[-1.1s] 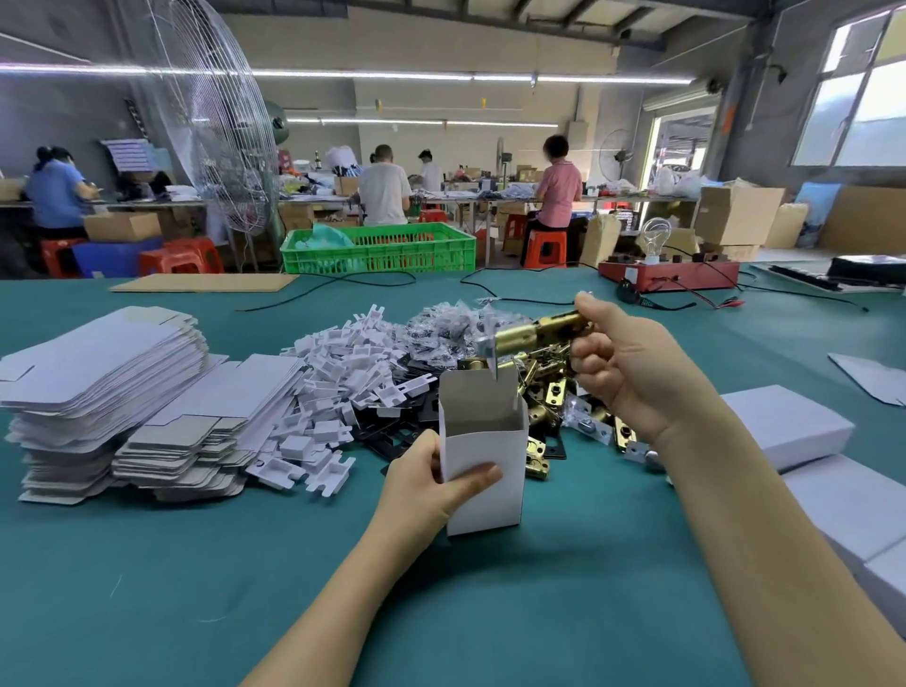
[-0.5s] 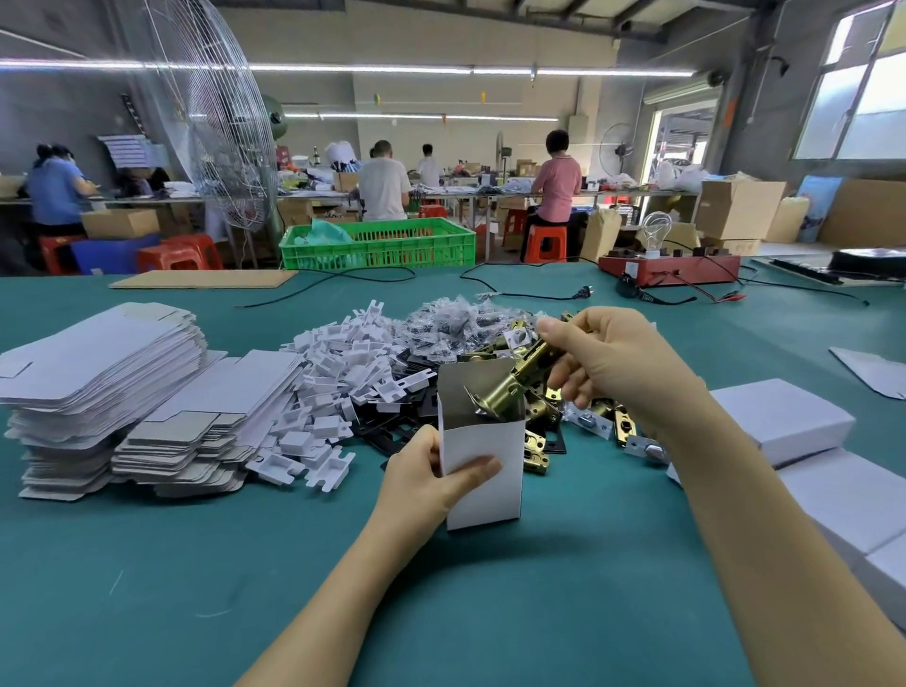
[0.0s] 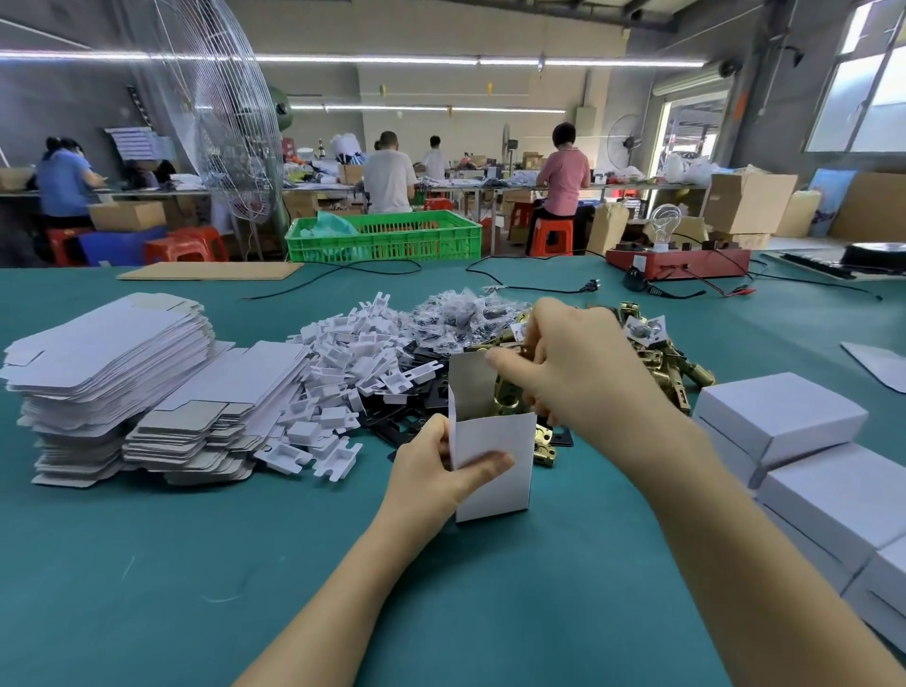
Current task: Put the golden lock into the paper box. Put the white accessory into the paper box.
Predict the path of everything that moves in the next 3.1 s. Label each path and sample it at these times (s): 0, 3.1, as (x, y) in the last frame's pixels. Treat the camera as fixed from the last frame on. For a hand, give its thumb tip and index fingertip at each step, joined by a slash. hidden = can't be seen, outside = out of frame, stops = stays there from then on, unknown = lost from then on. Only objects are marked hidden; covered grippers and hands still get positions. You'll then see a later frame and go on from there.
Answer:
left hand: (520, 460)/(482, 433) (499, 491)/(505, 451)
right hand: (487, 343)/(530, 348) (421, 346)/(418, 343)

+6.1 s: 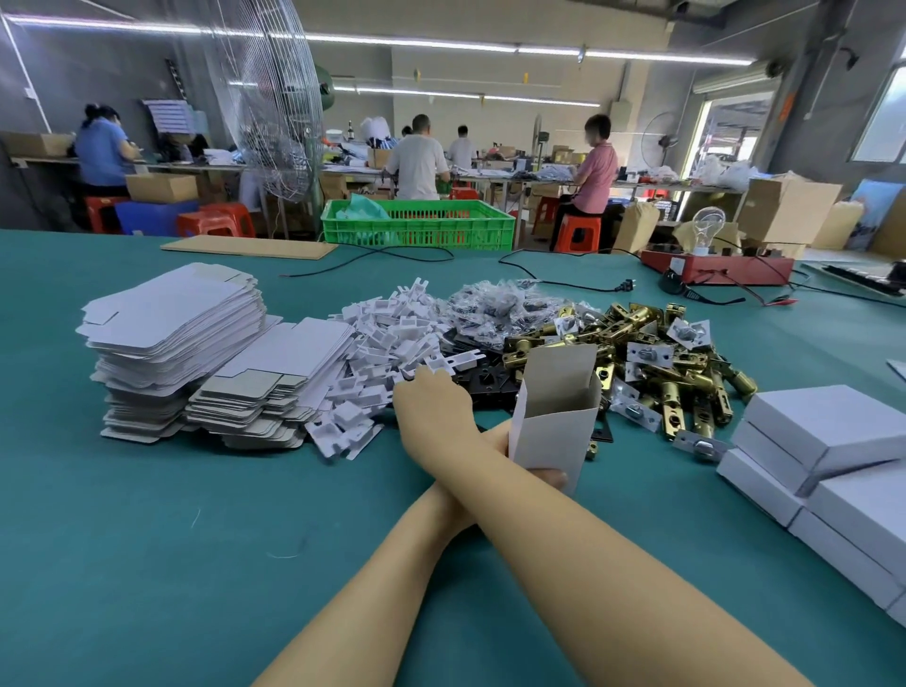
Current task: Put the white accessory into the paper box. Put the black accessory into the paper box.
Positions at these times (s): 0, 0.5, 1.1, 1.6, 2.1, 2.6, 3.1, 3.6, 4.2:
black plate accessory: hidden (527, 336) (609, 339) (563, 383) (553, 397) (572, 378) (574, 362) (560, 367) (554, 388)
right hand: (422, 410)/(411, 399) (537, 319)/(534, 324) (612, 322)/(611, 323) (560, 363)/(553, 365) (541, 373)/(530, 375) (576, 372)/(575, 354) (604, 359)/(540, 335) (558, 354)/(554, 350) (561, 366)/(556, 364)

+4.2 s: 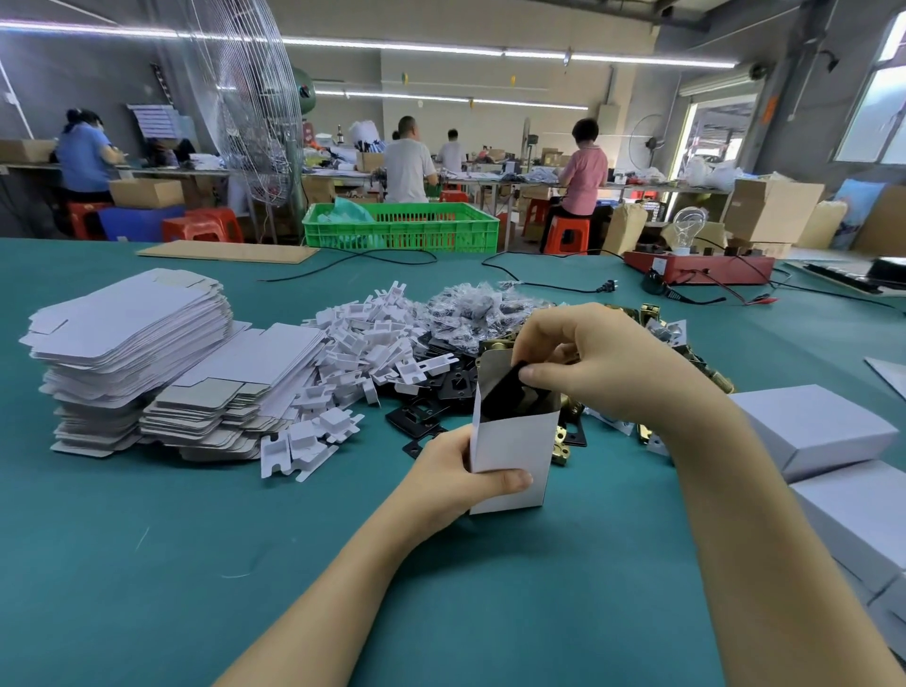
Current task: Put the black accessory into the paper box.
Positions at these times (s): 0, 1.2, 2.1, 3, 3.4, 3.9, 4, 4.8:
black plate accessory: (512, 394) (515, 395) (524, 380) (525, 380) (509, 401) (505, 404) (505, 405) hidden
right hand: (520, 371)/(513, 369) (539, 374)/(537, 367) (523, 354)/(528, 358) (521, 370)/(520, 367) (511, 397)/(514, 393) (511, 396)/(511, 397) (516, 393)/(516, 395) (585, 363)/(587, 384)

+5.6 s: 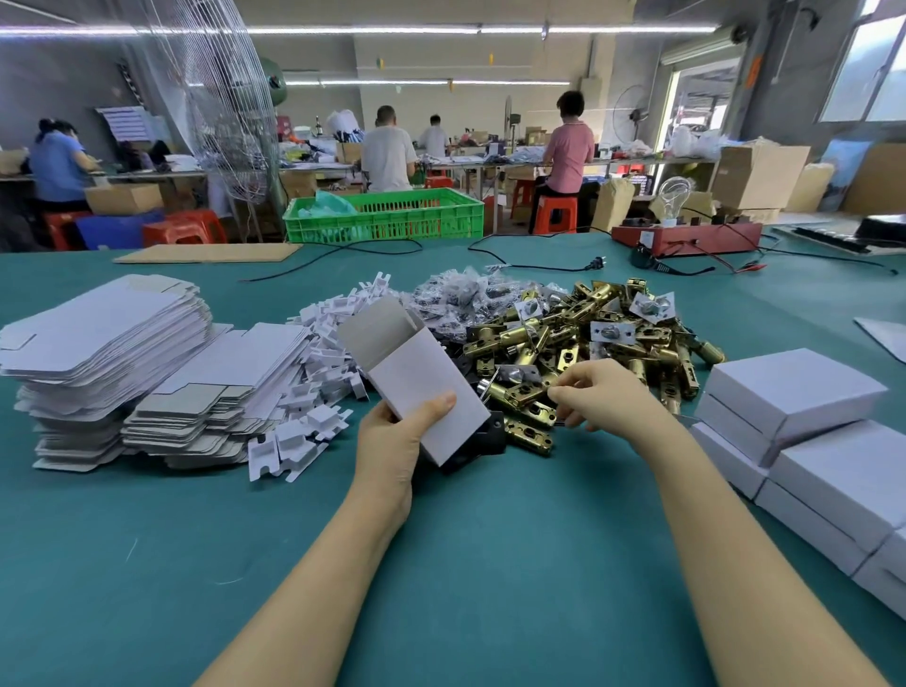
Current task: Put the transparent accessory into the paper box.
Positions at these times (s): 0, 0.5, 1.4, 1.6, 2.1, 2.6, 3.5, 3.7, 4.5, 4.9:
white paper box: (422, 390) (404, 385) (392, 383) (396, 385) (468, 377) (475, 387) (501, 425) (502, 428) (499, 426) (492, 428)
small transparent screw bag: hidden hidden hidden hidden hidden hidden (521, 322) (505, 346) hidden hidden
left hand: (462, 403)/(436, 389) (436, 392)/(413, 381) (424, 388)/(404, 377) (426, 388)/(406, 380) (484, 419)/(462, 404) (486, 422)/(474, 383) (521, 458)/(513, 419) (522, 460)/(518, 418) (520, 464)/(518, 416) (484, 423)/(461, 363)
right hand: (553, 389)/(550, 397) (533, 408)/(540, 391) (543, 376)/(553, 383) (547, 367)/(556, 370) (512, 301)/(512, 289) (449, 332)/(435, 327) (528, 319)/(520, 310) (509, 336)/(500, 334) (533, 352)/(519, 349) (540, 397)/(533, 385)

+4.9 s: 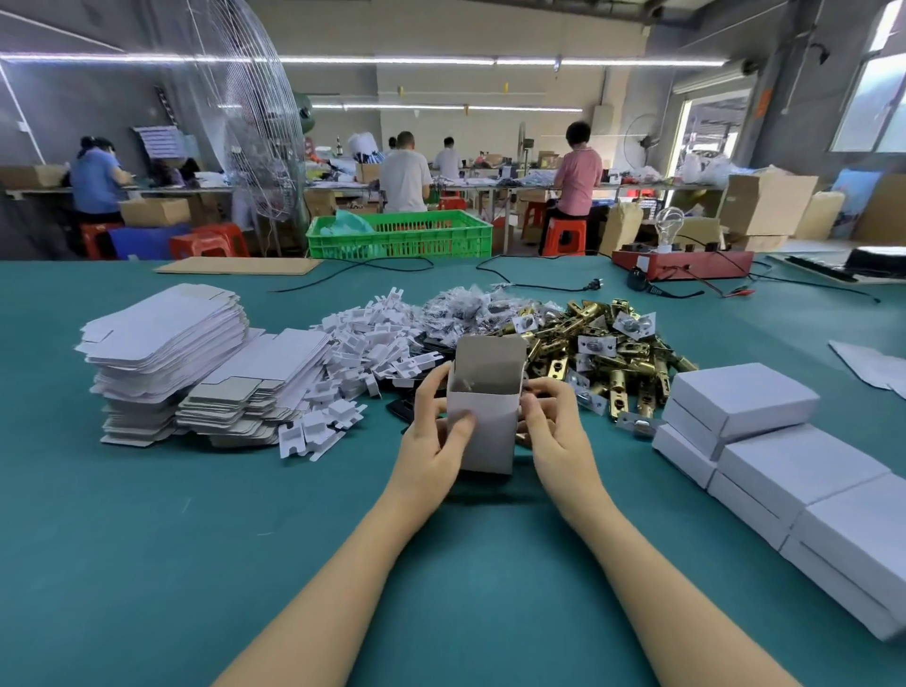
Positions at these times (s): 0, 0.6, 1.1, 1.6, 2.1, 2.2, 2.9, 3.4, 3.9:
left hand: (476, 412)/(458, 361) (463, 404)/(471, 374) (456, 405)/(469, 384) (460, 387)/(462, 387) (455, 391)/(481, 386) (461, 390)/(482, 388) (470, 383)/(480, 371) (466, 388)/(476, 390) (481, 404)/(478, 388)
right hand: (523, 392)/(518, 383) (520, 392)/(515, 375) (522, 372)/(511, 385) (521, 379)/(505, 357) (524, 382)/(510, 385) (523, 396)/(511, 389) (506, 377)/(496, 375) (505, 382)/(494, 382) (497, 406)/(495, 386)

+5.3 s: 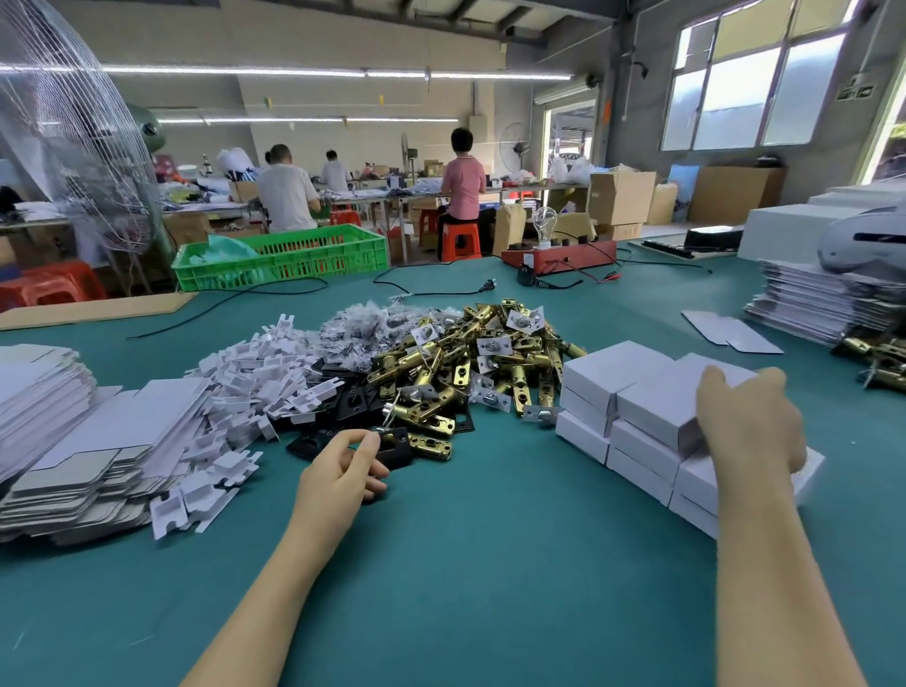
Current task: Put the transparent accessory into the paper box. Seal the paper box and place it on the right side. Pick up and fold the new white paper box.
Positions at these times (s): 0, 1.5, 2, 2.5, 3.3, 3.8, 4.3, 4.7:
flat white box blank: (113, 432) (113, 432) (130, 426) (162, 358) (444, 382) (430, 405) (418, 408) (416, 406)
left hand: (372, 432)/(383, 439) (271, 429)/(284, 418) (166, 440)/(135, 428) (111, 364)/(107, 385) (445, 470)/(444, 438) (404, 473)/(392, 413) (398, 477)/(384, 407) (388, 465)/(358, 407)
right hand: (725, 372)/(754, 386) (443, 439)/(444, 452) (455, 432)/(449, 447) (459, 430)/(453, 444) (435, 403)/(422, 403) (434, 402)/(418, 400) (441, 401)/(437, 405) (424, 408)/(432, 399)

